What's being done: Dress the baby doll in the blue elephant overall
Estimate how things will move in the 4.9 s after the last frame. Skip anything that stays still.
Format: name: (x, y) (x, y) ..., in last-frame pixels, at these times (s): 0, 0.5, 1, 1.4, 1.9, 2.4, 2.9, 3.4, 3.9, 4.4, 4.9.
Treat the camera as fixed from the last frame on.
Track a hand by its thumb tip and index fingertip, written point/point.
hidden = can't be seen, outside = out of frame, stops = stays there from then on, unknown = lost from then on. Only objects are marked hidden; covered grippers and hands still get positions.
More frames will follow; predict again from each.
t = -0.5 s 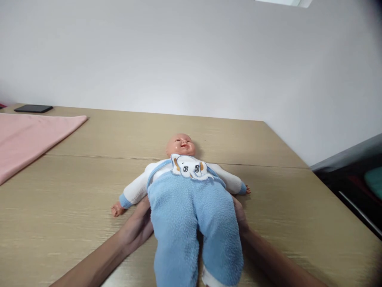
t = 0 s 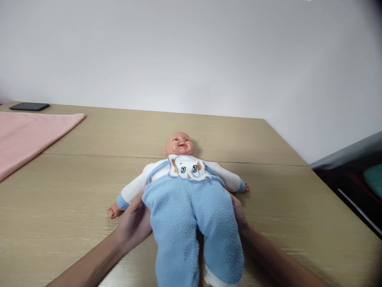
baby doll in a white top: (187, 174) (187, 175) (185, 176) (183, 177) (180, 176) (181, 177) (182, 183) (181, 182) (181, 183) (181, 183) (184, 182)
blue elephant overall: (193, 210) (191, 211) (189, 211) (188, 210) (183, 208) (179, 208) (177, 219) (183, 216) (185, 213) (184, 212) (187, 211)
left hand: (151, 189)/(156, 191) (155, 187)/(162, 181) (154, 183)/(157, 184) (148, 177)/(152, 181) (143, 180)/(146, 181) (146, 188)/(151, 188) (137, 198)/(138, 195) (141, 170)/(142, 172) (148, 165)/(148, 167) (155, 163)/(160, 164) (156, 186)/(155, 172)

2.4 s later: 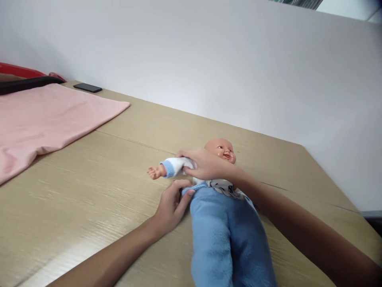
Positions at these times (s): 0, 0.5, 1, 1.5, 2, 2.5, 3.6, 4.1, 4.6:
blue elephant overall: (227, 221) (231, 232) (227, 229) (223, 226) (222, 225) (225, 224) (225, 220) (224, 220) (220, 219)
left hand: (192, 190)/(192, 190) (188, 198)/(189, 195) (189, 170)/(185, 172) (193, 167)/(187, 168) (198, 166)/(199, 168) (199, 189)/(194, 174) (197, 186)/(198, 185) (198, 193)/(196, 195) (192, 189)/(192, 188)
right hand: (185, 170)/(176, 165) (201, 175)/(191, 172) (197, 178)/(195, 183) (198, 166)/(197, 169) (203, 167)/(204, 167) (203, 170)/(206, 169) (235, 179)/(236, 185) (253, 196)/(248, 200) (255, 199)/(254, 194)

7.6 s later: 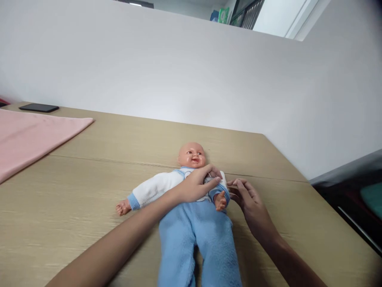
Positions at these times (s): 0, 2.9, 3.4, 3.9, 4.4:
blue elephant overall: (195, 222) (192, 224) (190, 216) stops
left hand: (223, 180)/(221, 180) (196, 173)/(199, 170) (196, 170)/(200, 168) (198, 179)/(196, 171) (159, 204)/(159, 196)
right hand: (235, 181)/(229, 185) (229, 201)/(213, 175) (235, 198)/(221, 185) unknown

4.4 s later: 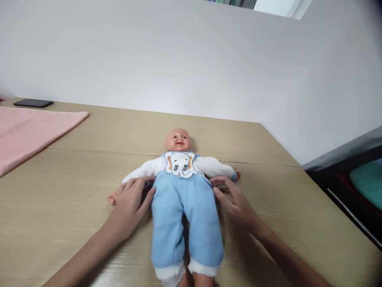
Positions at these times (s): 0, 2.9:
left hand: (154, 189)/(155, 182) (182, 275)/(186, 231)
right hand: (216, 188)/(212, 185) (224, 191)/(228, 180)

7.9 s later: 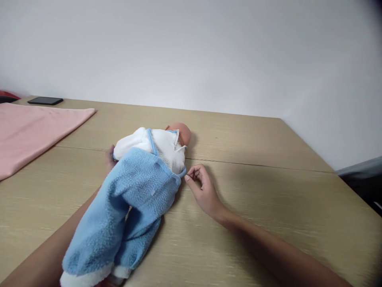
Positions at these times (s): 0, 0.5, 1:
blue elephant overall: (135, 193) (138, 193) (145, 198)
right hand: (187, 176)/(189, 176) (186, 176)/(188, 176) (194, 170)/(193, 168)

